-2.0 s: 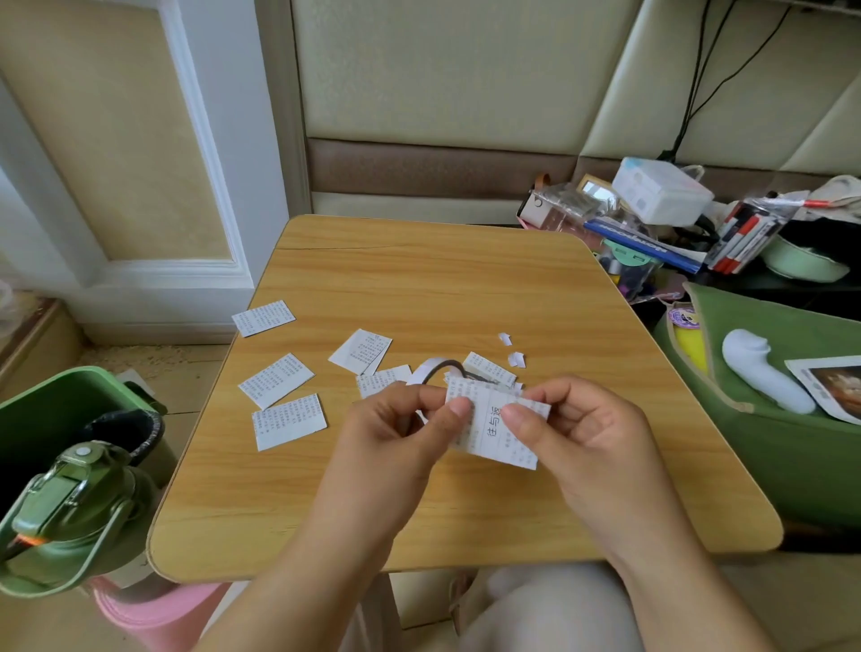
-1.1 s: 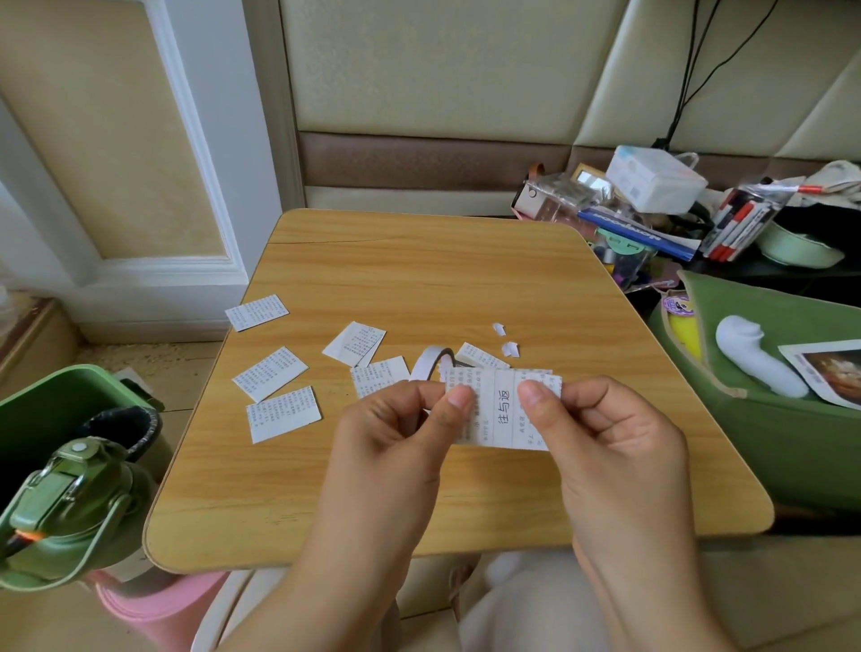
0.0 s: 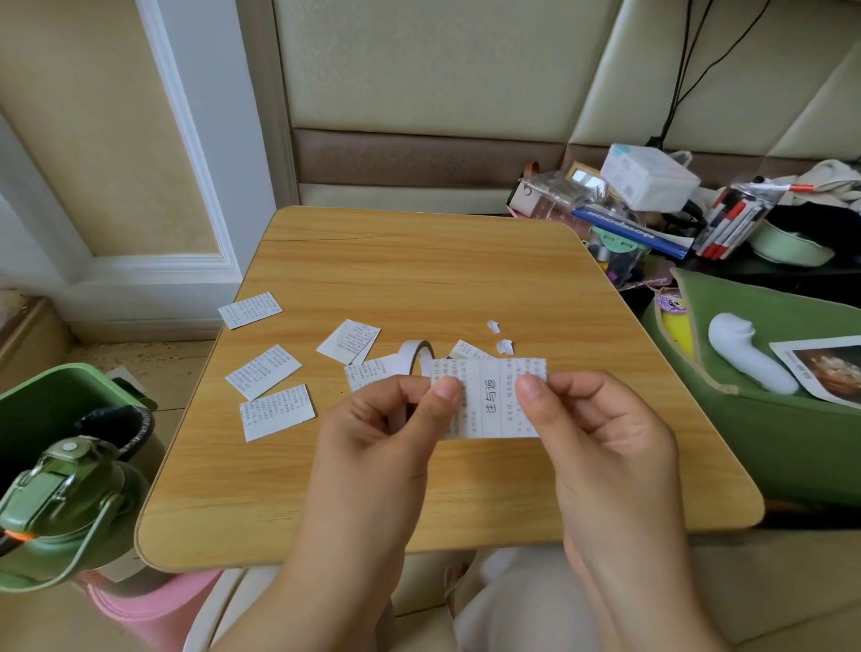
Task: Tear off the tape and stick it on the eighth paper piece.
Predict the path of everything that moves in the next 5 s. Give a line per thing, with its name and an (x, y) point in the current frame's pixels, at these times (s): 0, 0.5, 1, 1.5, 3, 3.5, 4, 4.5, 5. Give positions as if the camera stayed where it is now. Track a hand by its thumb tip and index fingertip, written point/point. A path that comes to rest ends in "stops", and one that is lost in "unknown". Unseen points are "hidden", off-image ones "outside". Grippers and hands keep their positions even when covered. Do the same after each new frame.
white double-sided tape roll: (413, 363) (394, 339) (436, 344) (434, 337) (433, 343) (431, 347) (427, 341) (407, 345) (414, 348)
left hand: (473, 378)/(466, 414) (477, 374)/(476, 368) (486, 381)/(498, 391) (510, 364)/(502, 379) (488, 362)/(504, 381) (470, 376)/(468, 385) (465, 353)/(475, 363) (450, 357)/(469, 367) (455, 358)/(472, 369)
right hand: (526, 383)/(522, 384) (491, 389)/(520, 388) (518, 379)/(527, 366) (503, 389)/(514, 384) (506, 365)/(523, 373) (499, 385)/(522, 388) (517, 398)/(516, 401) (522, 383)/(527, 384) (472, 368)/(457, 372)

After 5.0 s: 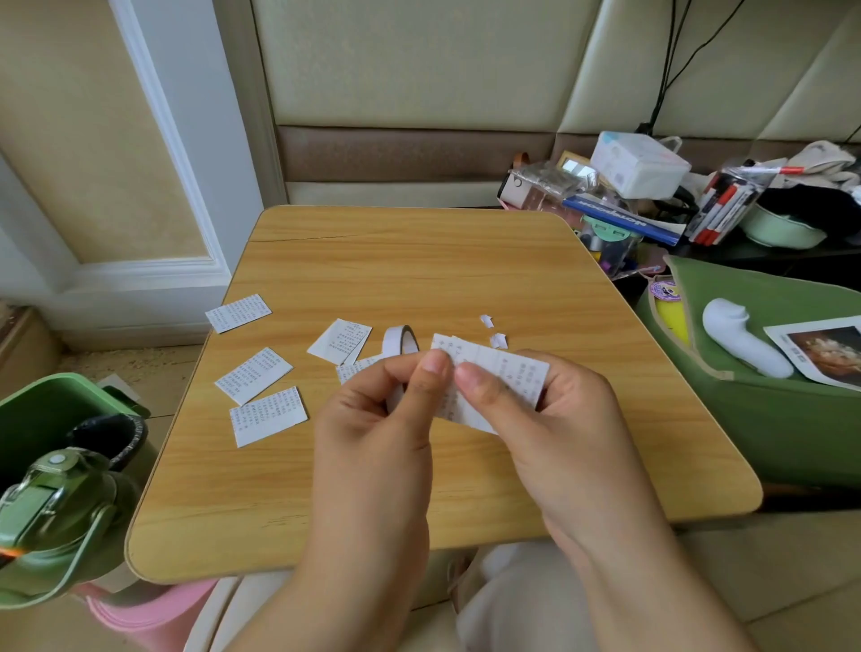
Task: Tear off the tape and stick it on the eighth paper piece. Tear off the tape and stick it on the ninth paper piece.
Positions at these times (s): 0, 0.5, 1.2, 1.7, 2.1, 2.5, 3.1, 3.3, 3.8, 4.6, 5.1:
white double-sided tape roll: (400, 347) (322, 359) (343, 399) (343, 400) (345, 400) (347, 400) (346, 399) (346, 401) (346, 400) (338, 368) (411, 355)
paper piece with bold heading: hidden (449, 426) (418, 439) (420, 438) (419, 440) (423, 438) (425, 439) (423, 442) (426, 437) (417, 418) (417, 418)
left hand: (442, 356)/(460, 366) (426, 415)/(415, 397) (437, 459)/(424, 441) (436, 466)/(419, 444) (438, 464)/(423, 451) (439, 462)/(428, 452) (438, 448)/(428, 418) (436, 464)/(420, 446) (439, 464)/(425, 451) (399, 412)/(394, 372) (410, 381)/(427, 357)
right hand: (460, 366)/(446, 369) (452, 411)/(471, 434) (428, 438)/(429, 446) (427, 435)/(428, 440) (420, 442)/(426, 450) (410, 440)/(416, 447) (450, 439)/(453, 447) (425, 436)/(428, 441) (410, 440)/(410, 444) (469, 436)/(450, 403) (448, 380)/(443, 338)

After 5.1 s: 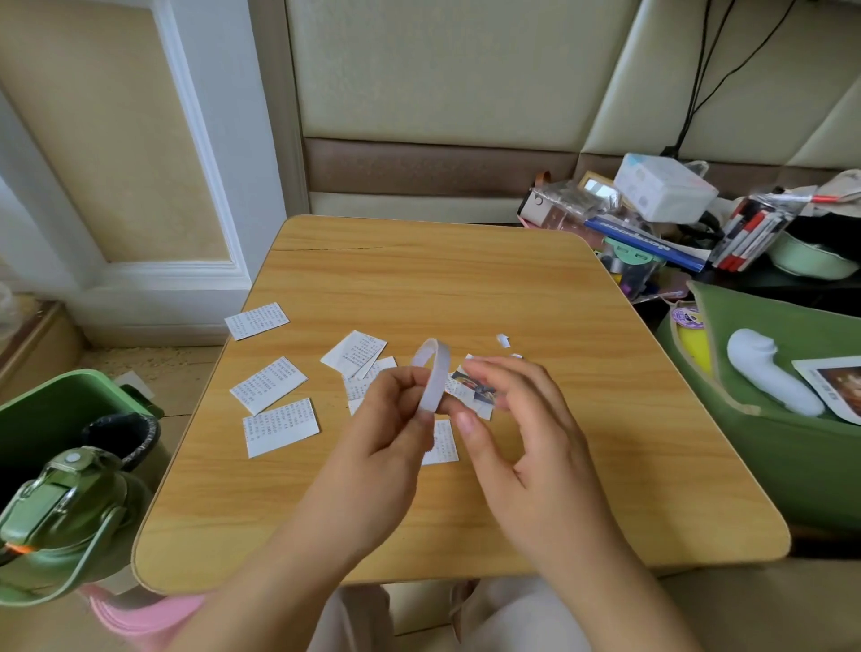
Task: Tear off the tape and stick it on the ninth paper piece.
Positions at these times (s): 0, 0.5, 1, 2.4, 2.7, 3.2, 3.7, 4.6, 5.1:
white double-sided tape roll: (429, 376) (430, 376) (426, 378) (416, 405) (427, 427) (433, 459) (426, 462) (384, 369) (391, 371)
small piece of tape: hidden hidden hidden (485, 381) (471, 385) (466, 396) (463, 403) (451, 387) (461, 392)
left hand: (427, 404)/(445, 380) (466, 421)/(492, 407) (468, 403)/(485, 408) (457, 421)/(485, 369) (460, 420)/(496, 384) (452, 443)/(497, 403) (445, 442)/(505, 401) (434, 427)/(468, 372) (443, 419)/(490, 380)
right hand: (466, 406)/(462, 361) (469, 411)/(477, 398) (467, 402)/(462, 381) (538, 413)/(483, 381) (526, 424)/(468, 372) (518, 417)/(462, 387) (537, 422)/(475, 371) (470, 404)/(464, 396) (469, 395)/(457, 399)

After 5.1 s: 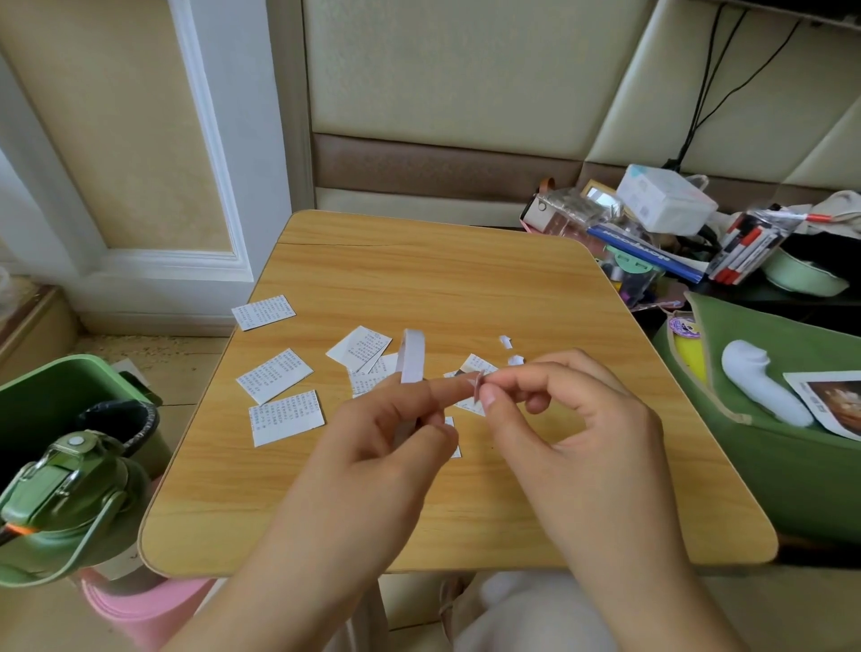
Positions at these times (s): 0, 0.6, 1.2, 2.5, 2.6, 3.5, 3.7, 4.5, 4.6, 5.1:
white double-sided tape roll: (410, 363) (419, 363) (417, 364) (430, 374) (427, 375) (422, 395) (427, 395) (437, 369) (438, 369) (424, 364)
small piece of tape: (478, 386) (487, 384) (484, 390) (490, 386) (488, 387) (468, 366) (472, 366) (498, 397) (501, 402) (489, 425)
white tape backing scrap: hidden hidden hidden (505, 395) (504, 396) (531, 372) (532, 371) hidden hidden hidden
left hand: (458, 412)/(507, 375) (466, 427)/(520, 371) (464, 430)/(515, 378) (467, 439)/(518, 385) (464, 436)/(512, 382) (447, 404)/(489, 373) (450, 405)/(493, 377) (469, 426)/(516, 401) (473, 430)/(519, 404) (453, 416)/(503, 418)
right hand: (485, 389)/(472, 393) (481, 396)/(479, 399) (481, 401)/(476, 403) (516, 414)/(512, 421) (518, 414)/(511, 416) (536, 374)/(538, 382) (551, 376)/(536, 375) (502, 399)/(482, 389) (496, 404)/(485, 400) (495, 423)/(485, 432)

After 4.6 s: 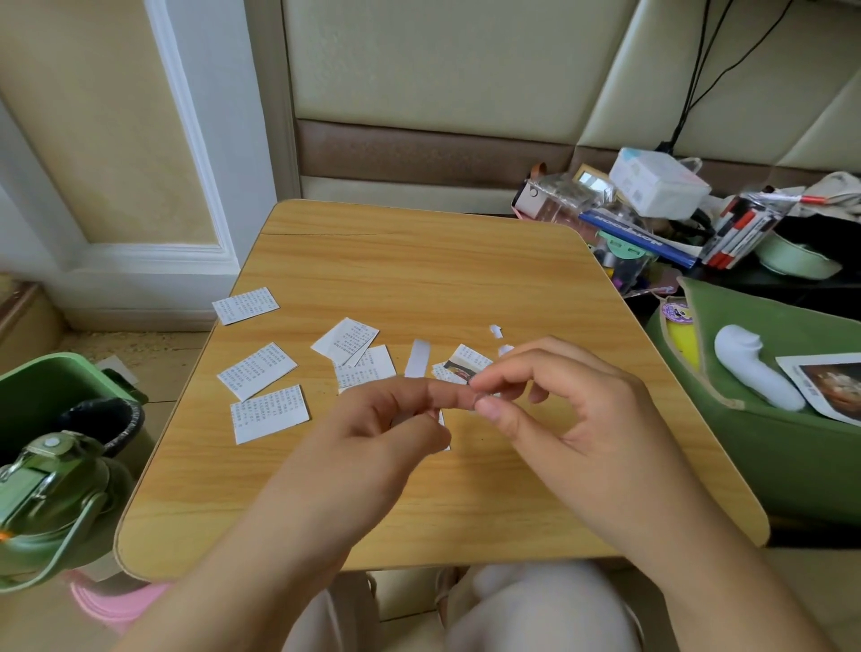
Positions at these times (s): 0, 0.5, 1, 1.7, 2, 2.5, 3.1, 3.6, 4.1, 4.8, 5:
white double-sided tape roll: (417, 362) (405, 357) (409, 370) (354, 362) (348, 367) (394, 416) (401, 416) (401, 417) (397, 415) (427, 419) (429, 420)
paper piece with wide photo: (467, 362) (467, 362) (467, 362) (471, 362) (471, 359) (487, 471) stops
small piece of tape: (484, 395) (473, 419) (459, 438) hidden hidden hidden (481, 460) hidden hidden hidden hidden
left hand: (454, 425)/(502, 398) (436, 410)/(487, 411) (427, 416)/(472, 408) (382, 412)/(421, 400) (393, 415)/(433, 396) (430, 506)/(460, 476) (450, 483)/(458, 475) (447, 487)/(460, 475) (448, 478)/(449, 476) (458, 493)/(471, 468) (456, 491)/(468, 465)
right hand: (479, 397)/(468, 393) (478, 417)/(469, 426) (476, 423)/(453, 459) (471, 370)/(484, 308) (485, 356)/(519, 285) (493, 455)/(504, 366) (517, 472)/(481, 461) (514, 481)/(486, 473) (514, 486)/(487, 467) (513, 485)/(487, 469) (521, 486)/(488, 472)

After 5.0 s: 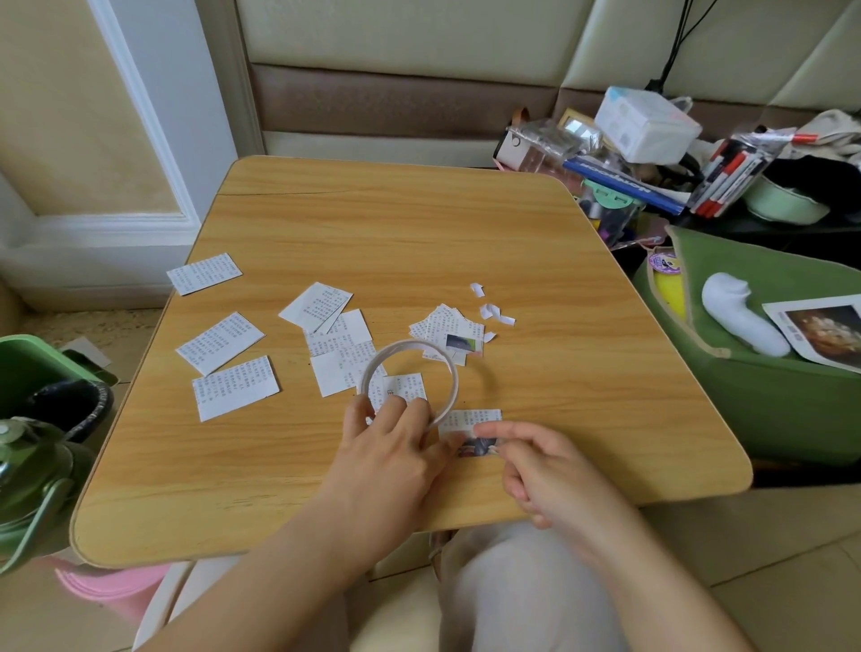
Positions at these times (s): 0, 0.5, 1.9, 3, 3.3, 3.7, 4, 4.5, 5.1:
white double-sided tape roll: (408, 384) (401, 388) (368, 393) (371, 378) (366, 380) (363, 381) stops
paper piece with small corner picture: (457, 336) (457, 336) (457, 336) (480, 325) (473, 436) (466, 437) stops
left hand: (438, 456)/(450, 429) (436, 461)/(454, 432) (426, 455)/(433, 441) (439, 461)/(422, 437) (429, 461)/(422, 447) (424, 442)/(423, 439) (421, 441)/(414, 443) (439, 467)/(409, 440) (438, 464)/(406, 439)
right hand: (505, 447)/(471, 434) (506, 453)/(465, 427) (495, 445)/(463, 433) (494, 314)/(489, 310) (479, 414)/(486, 427) (472, 411)/(483, 427) (470, 410)/(483, 426) (463, 414)/(478, 417) (455, 435)/(469, 434)

